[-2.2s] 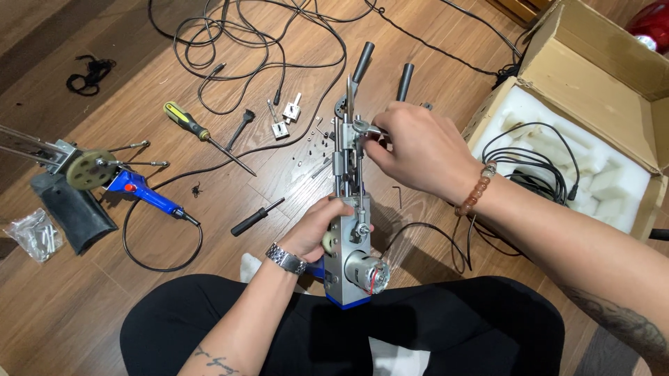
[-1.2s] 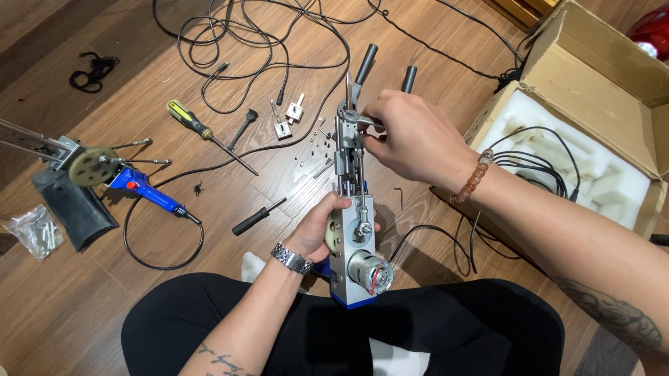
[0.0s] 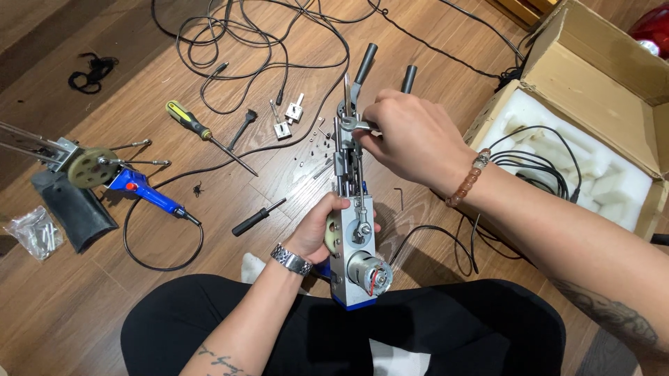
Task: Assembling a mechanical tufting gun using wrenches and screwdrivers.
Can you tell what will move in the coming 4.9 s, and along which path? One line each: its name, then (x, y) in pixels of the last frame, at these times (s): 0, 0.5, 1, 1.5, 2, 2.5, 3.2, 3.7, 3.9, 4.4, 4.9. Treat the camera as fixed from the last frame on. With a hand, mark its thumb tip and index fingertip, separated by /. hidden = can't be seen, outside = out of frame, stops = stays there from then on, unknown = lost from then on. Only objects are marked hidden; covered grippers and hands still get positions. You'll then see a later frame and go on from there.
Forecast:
small silver open-end wrench: (366, 125) (431, 70) (398, 152) (413, 94) (367, 115) (366, 112) (371, 121) (380, 129) (384, 126) (387, 130) (377, 141)
left hand: (354, 202)/(367, 205) (338, 194)/(368, 204) (335, 190)/(370, 197) (342, 194)/(375, 203) (347, 197)/(376, 203) (344, 196)/(373, 202) (344, 194)/(371, 201) (345, 196)/(373, 202) (347, 197)/(374, 203) (343, 194)/(370, 198) (343, 193)/(368, 197)
right hand: (364, 137)/(378, 141) (414, 86)/(412, 80) (403, 163)/(402, 157) (379, 90)/(374, 106) (339, 136)/(349, 128) (346, 130)/(353, 121) (344, 136)/(350, 127) (370, 138)/(359, 124) (368, 133)/(360, 120) (355, 154)/(367, 125) (340, 163)/(359, 135)

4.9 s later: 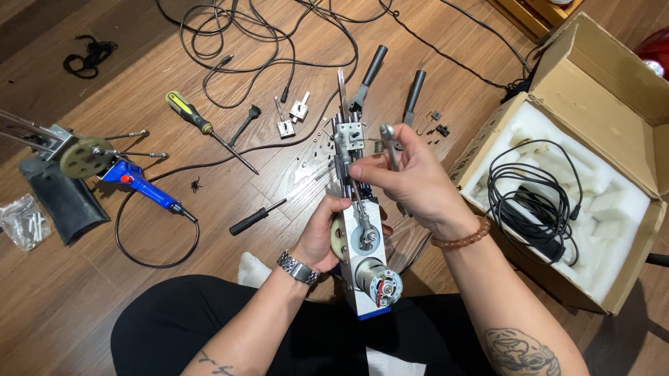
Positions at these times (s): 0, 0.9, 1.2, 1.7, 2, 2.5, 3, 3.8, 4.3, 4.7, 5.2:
small silver open-end wrench: (391, 151) (357, 150) (353, 161) (354, 152) (355, 149) (358, 145) (361, 141) (394, 133) (453, 100) (450, 98) (456, 91)
metal slider block with needle: (350, 136) (345, 137) (344, 139) (343, 137) (343, 136) (345, 137) (345, 137) (358, 149) (354, 145) stops
left hand: (350, 201)/(376, 206) (351, 202)/(378, 208) (351, 198)/(377, 206) (349, 197)/(375, 206) (348, 197)/(374, 206) (353, 197)/(375, 205) (355, 195)/(369, 207) (365, 199)/(374, 213) (359, 194)/(376, 208) (352, 198)/(380, 213) (351, 196)/(381, 215)
right hand: (352, 172)/(372, 143) (368, 149)/(361, 135) (363, 147)/(367, 140) (367, 151)/(362, 135) (370, 150)/(360, 132) (367, 150)/(359, 136) (367, 146)/(355, 135) (390, 148)/(385, 139) (447, 115)/(449, 114) (440, 107)/(450, 114) (447, 93)/(454, 94)

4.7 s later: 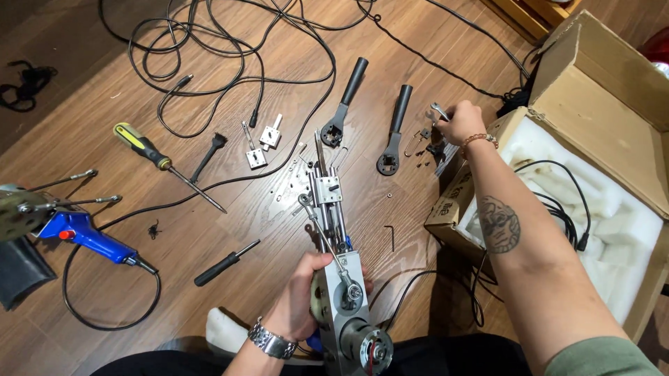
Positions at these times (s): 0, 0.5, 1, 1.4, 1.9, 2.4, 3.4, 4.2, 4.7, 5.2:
silver tufting gun with motor and blue handle: (343, 280) (342, 277) (345, 278) (343, 274) (345, 274) (345, 276) (346, 277) (350, 313) (342, 315) (343, 311)
small silver open-end wrench: (441, 112) (448, 103) (438, 113) (440, 101) (441, 102) (441, 102) (437, 94) (407, 214) (427, 204) (431, 196)
metal slider block with needle: (328, 189) (327, 188) (330, 188) (327, 187) (329, 189) (329, 190) (330, 189) (369, 215) (384, 209) (388, 199)
left hand: (328, 253)/(363, 266) (326, 253)/(364, 269) (330, 252)/(362, 264) (328, 253)/(363, 268) (329, 253)/(364, 266) (328, 253)/(366, 270) (330, 255)/(367, 272) (365, 290)/(367, 283) (367, 308)/(357, 300) (365, 307)/(351, 302)
right hand: (431, 121)/(442, 130) (438, 106)/(446, 106) (439, 122)/(438, 118) (440, 109)/(441, 102) (437, 112)/(439, 102) (437, 112)/(435, 103) (428, 98)/(433, 100) (361, 235)/(362, 234) (377, 226)/(388, 213) (381, 209)/(394, 204)

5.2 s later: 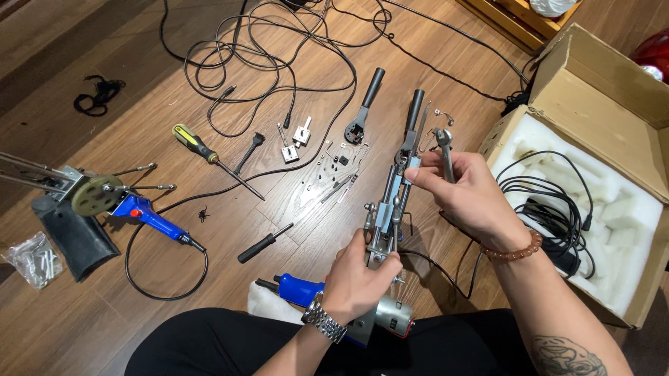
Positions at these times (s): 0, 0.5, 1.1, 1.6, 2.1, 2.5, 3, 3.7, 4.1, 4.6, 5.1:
silver tufting gun with motor and blue handle: (376, 259) (375, 257) (375, 258) (376, 259) (374, 258) (376, 256) (374, 258) (399, 276) (417, 286) stops
small silver open-end wrench: (446, 161) (443, 150) (442, 150) (440, 150) (435, 152) (438, 153) (440, 155) (477, 205) (498, 228) (502, 224) (510, 207)
metal slider block with needle: (412, 166) (408, 156) (407, 155) (405, 152) (404, 151) (407, 150) (409, 153) (451, 201) (472, 226) (471, 221) (473, 200)
left hand: (395, 255)/(381, 256) (392, 251)/(381, 250) (391, 251)/(381, 254) (397, 251)/(356, 230) (395, 250)/(357, 231) (393, 249)/(385, 254) (393, 251)/(375, 257) (423, 282)/(393, 267) (434, 305)/(415, 296) (439, 308)/(427, 296) (444, 307)/(415, 306)
right hand: (406, 172)/(416, 171) (400, 161)/(413, 163) (400, 160)/(411, 163) (399, 157)/(410, 165) (398, 155)/(404, 163) (402, 153)/(411, 167) (405, 156)/(410, 164) (446, 211)/(448, 206) (468, 235)/(465, 218) (469, 229)/(470, 214) (469, 208)/(472, 197)

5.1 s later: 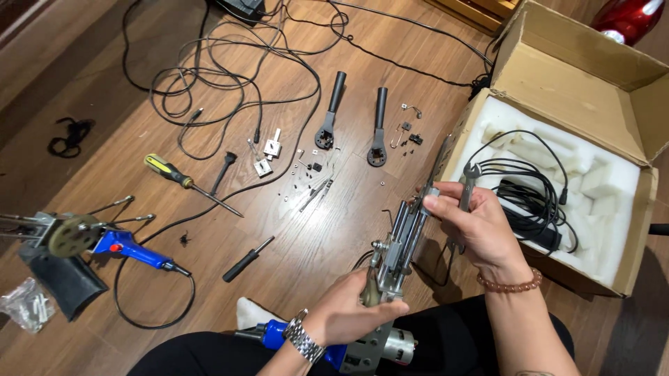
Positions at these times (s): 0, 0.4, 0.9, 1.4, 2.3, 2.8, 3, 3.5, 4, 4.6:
silver tufting gun with motor and blue handle: (383, 290) (369, 287) (357, 288) (326, 281) (314, 289) (310, 301) (309, 303) (305, 305) (296, 300) (301, 304)
small silver open-end wrench: (466, 195) (444, 186) (405, 199) (386, 228) (374, 241) (371, 227) (368, 234) (366, 234) (400, 242) (355, 254)
metal slider block with needle: (431, 193) (412, 180) (395, 166) (315, 133) (350, 184) (348, 196) (346, 198) (346, 203) (336, 193) (345, 194)
left hand: (407, 304)/(382, 305) (396, 297)/(383, 293) (381, 286)/(382, 274) (324, 262)/(330, 264) (342, 258)/(329, 277) (342, 268)/(324, 288) (339, 270)/(321, 290) (337, 275)/(320, 294) (323, 266)/(307, 285) (324, 267)/(303, 280)
right hand: (427, 202)/(431, 190) (405, 187)/(410, 180) (382, 181)/(415, 193) (391, 228)/(391, 215) (392, 239)/(389, 236) (392, 225)/(399, 226) (386, 240)/(389, 235) (382, 237)/(383, 233) (404, 221)/(406, 218) (371, 250)/(360, 234)

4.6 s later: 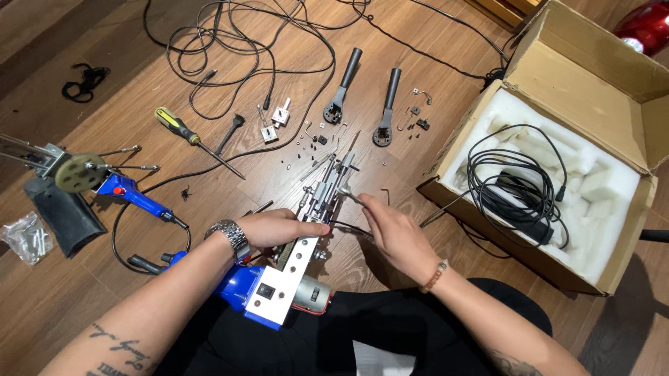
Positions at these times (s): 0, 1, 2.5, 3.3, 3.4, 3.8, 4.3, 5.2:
silver tufting gun with motor and blue handle: (294, 259) (292, 260) (296, 241) (295, 221) (292, 218) (281, 197) (281, 195) (297, 213)
small silver open-end wrench: (352, 196) hidden (375, 147) (363, 195) (360, 194) (352, 180) (352, 180) hidden
metal slider block with needle: (348, 161) (349, 166) (434, 94) (434, 94) (434, 94) (427, 96) (426, 78) hidden
left hand: (320, 224)/(298, 239) (326, 230)/(301, 249) (322, 185)/(340, 219) (294, 177)/(308, 191) (299, 166)/(318, 182) (275, 159)/(306, 176) (264, 177)/(309, 195) (284, 194)/(322, 202)
right hand: (367, 216)/(358, 202) (381, 218)/(380, 212) (389, 182)/(386, 178) (376, 214)/(381, 212) (373, 216)/(379, 211) (433, 117)/(445, 95) (438, 94)/(447, 94) (347, 178)/(354, 178)

